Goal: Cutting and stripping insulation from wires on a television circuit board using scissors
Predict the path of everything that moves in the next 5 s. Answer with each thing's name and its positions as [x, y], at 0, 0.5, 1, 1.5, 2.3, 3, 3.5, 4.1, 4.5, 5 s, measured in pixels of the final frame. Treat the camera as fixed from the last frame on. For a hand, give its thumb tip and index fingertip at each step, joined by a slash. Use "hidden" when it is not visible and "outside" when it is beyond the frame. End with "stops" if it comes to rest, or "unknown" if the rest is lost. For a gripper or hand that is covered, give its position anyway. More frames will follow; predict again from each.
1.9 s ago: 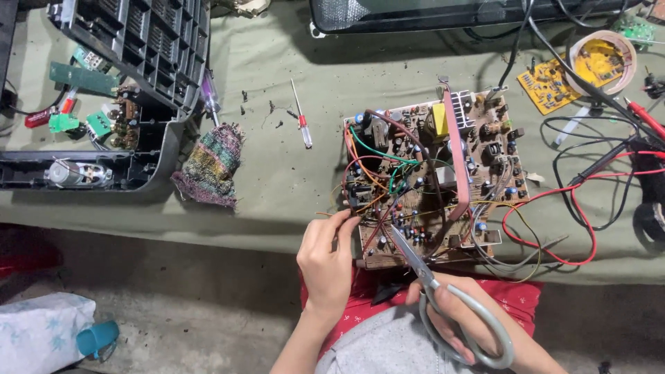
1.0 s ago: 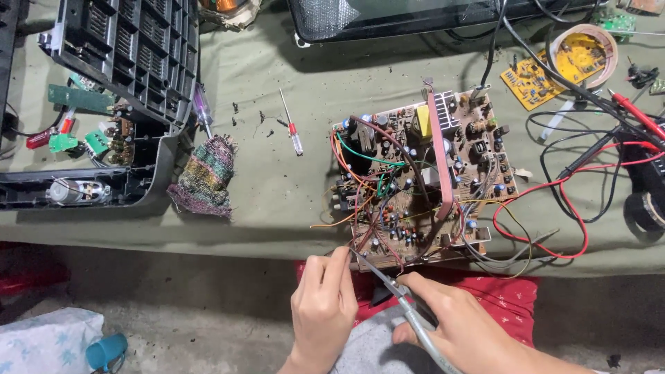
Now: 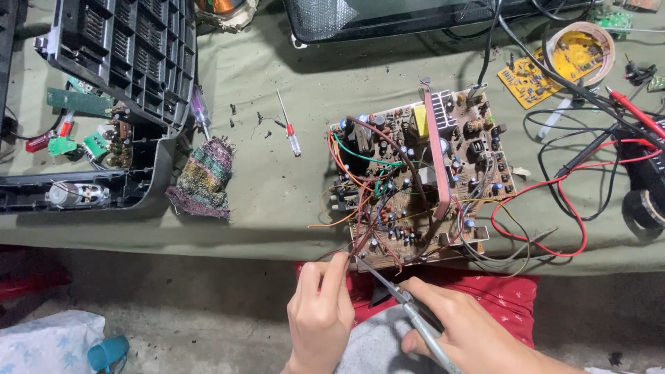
grey-handled scissors: [409, 306] [406, 305] [406, 304] [404, 305] [386, 309] [373, 306] [369, 302] [383, 321] [422, 301] [395, 315]
dark red wire: [350, 252] [352, 252] [352, 253] [349, 251] [327, 248] [321, 249] [321, 249] [321, 271] [321, 271] [324, 264]
left hand: [341, 275]/[343, 253] [346, 280]/[349, 258] [346, 282]/[350, 259] [343, 277]/[345, 257] [312, 271]/[312, 257] [313, 273]/[315, 263] [314, 273]/[315, 264] [232, 270]/[235, 261] [262, 278]/[270, 273] [320, 279]/[325, 260]
right hand: [400, 351]/[402, 304] [392, 346]/[398, 301] [394, 344]/[398, 307] [384, 332]/[392, 302] [389, 298]/[379, 342] [377, 293]/[366, 337] [366, 289]/[367, 337] [383, 315]/[379, 355] [447, 283]/[403, 334] [411, 301]/[381, 350]

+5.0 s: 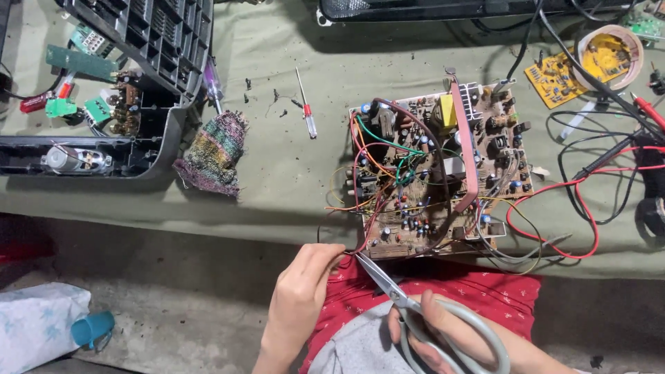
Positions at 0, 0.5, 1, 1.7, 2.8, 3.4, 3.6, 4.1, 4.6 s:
grey-handled scissors: [410, 308] [413, 311] [412, 313] [410, 309] [416, 309] [446, 313] [462, 315] [444, 309] [417, 302]
dark red wire: [341, 251] [344, 252] [348, 255] [401, 290] stops
yellow wire: [330, 197] [330, 197] [330, 197] [330, 197] [311, 212] [353, 204] [375, 218] [407, 221] [358, 234]
left hand: [335, 266]/[341, 248] [350, 276]/[353, 256] [354, 287]/[358, 259] [274, 268]/[278, 255] [345, 241]/[354, 218] [353, 246]/[365, 220] [375, 251]/[384, 228] [381, 256]/[375, 245] [349, 266]/[345, 251]
right hand: [429, 294]/[393, 342] [426, 310]/[399, 346] [418, 309]/[398, 347] [414, 306]/[399, 347] [419, 309]/[399, 342] [439, 351]/[417, 335] [447, 343]/[432, 314] [444, 351]/[426, 297] [413, 341]/[403, 296]

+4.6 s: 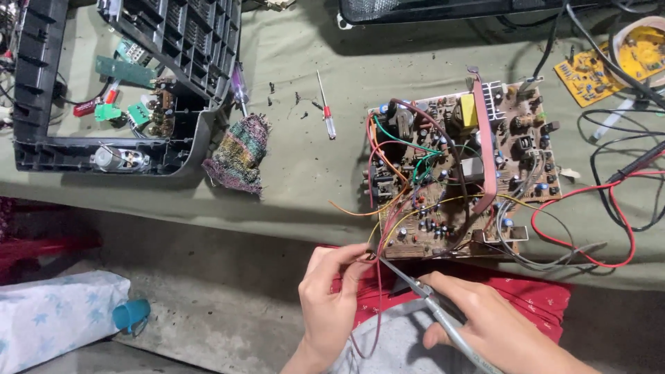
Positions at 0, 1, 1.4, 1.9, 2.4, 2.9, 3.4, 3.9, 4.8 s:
grey-handled scissors: [434, 305] [438, 299] [438, 309] [483, 310] [437, 297] [403, 306] [399, 308] [404, 307] [406, 311]
yellow wire: [373, 231] [370, 236] [369, 232] [357, 223] [369, 223] [369, 226] [373, 229] [383, 233] [363, 218]
left hand: [366, 265]/[362, 250] [358, 274]/[364, 265] [358, 270]/[357, 260] [350, 272]/[357, 257] [341, 264]/[341, 253] [324, 255]/[324, 247] [330, 266]/[328, 262] [335, 271]/[334, 268] [322, 269]/[320, 264]
right hand: [428, 345]/[420, 299] [419, 329]/[429, 301] [421, 338]/[440, 310] [468, 357]/[468, 324] [435, 315]/[427, 322] [414, 299]/[394, 337] [397, 307]/[390, 329] [393, 315]/[398, 324] [390, 342]/[401, 329]

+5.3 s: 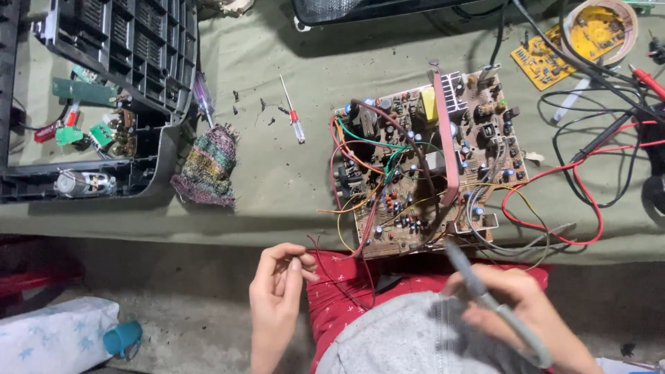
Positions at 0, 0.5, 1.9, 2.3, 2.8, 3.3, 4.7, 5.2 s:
grey-handled scissors: [488, 300] [515, 276] [454, 310] [455, 310] [463, 307] [464, 311] [462, 304] [471, 298]
dark red wire: [353, 299] [353, 299] [301, 270] [300, 269] [302, 264] stops
left hand: [298, 266]/[301, 250] [343, 276]/[344, 253] [387, 282]/[381, 282] [386, 281]/[382, 281] [385, 275]/[382, 273] stops
right hand: [464, 320]/[450, 296] [496, 292]/[479, 271] [431, 354]/[442, 281] [435, 349]/[445, 282] [446, 339]/[453, 275] [449, 337]/[457, 278] [469, 300]/[460, 273] [458, 299]/[466, 268]

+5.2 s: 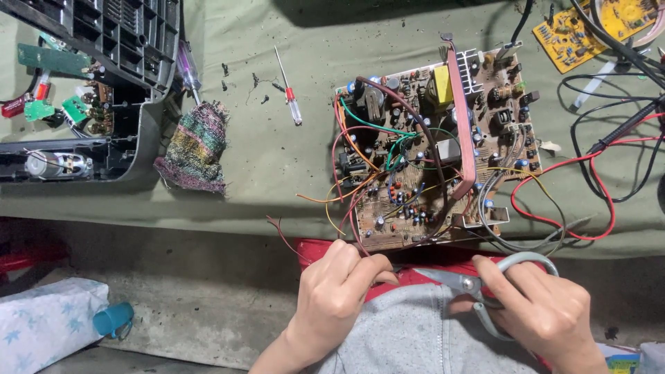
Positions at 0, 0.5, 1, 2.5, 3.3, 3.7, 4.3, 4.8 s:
grey-handled scissors: [481, 289] [514, 272] [528, 267] [470, 307] [461, 301] stops
dark red wire: [306, 259] [309, 256] [295, 287] stops
green wire: [374, 128] [374, 128] [374, 128] [391, 167] [348, 210] [343, 212] [363, 202] [368, 202]
left hand: [392, 267]/[387, 265] [392, 282]/[385, 268] [307, 263]/[293, 252] [368, 189]/[374, 176] [376, 279]/[374, 272] [367, 282]/[374, 268] [398, 266]/[394, 259] [407, 268]/[405, 258]
right hand: [467, 289]/[478, 258] [489, 272]/[514, 239] [508, 264]/[531, 234] [437, 335]/[455, 274] [436, 326]/[447, 270] [446, 335]/[446, 276] [472, 338]/[445, 283] [459, 339]/[452, 278]

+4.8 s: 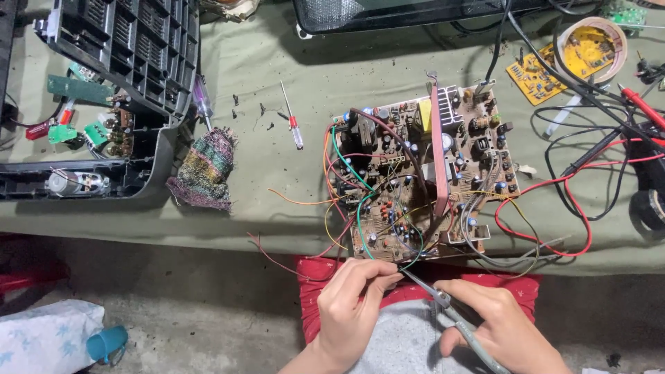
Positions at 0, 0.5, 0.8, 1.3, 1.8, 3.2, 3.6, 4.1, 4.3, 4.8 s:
grey-handled scissors: [451, 312] [449, 312] [447, 312] [452, 308] [457, 304] [412, 359] [413, 361] [487, 330] [542, 304] [594, 279]
green wire: [359, 218] [359, 219] [358, 217] [356, 216] [323, 210] [344, 229] [344, 227] [358, 199] stops
left hand: [393, 278]/[391, 268] [394, 278]/[392, 270] [391, 281]/[391, 271] [387, 278]/[386, 269] [301, 289]/[307, 280] [346, 354]/[355, 359] [352, 333]/[360, 352] [255, 277]/[259, 270] [257, 268]/[262, 251] [259, 271]/[260, 265]
right hand: [445, 352]/[438, 293] [436, 345]/[438, 294] [426, 343]/[437, 292] [427, 334]/[444, 287] [428, 331]/[445, 279] [407, 367]/[396, 364] [398, 370]/[400, 370] [479, 353]/[447, 328] [508, 315]/[496, 290] [544, 284]/[554, 249]

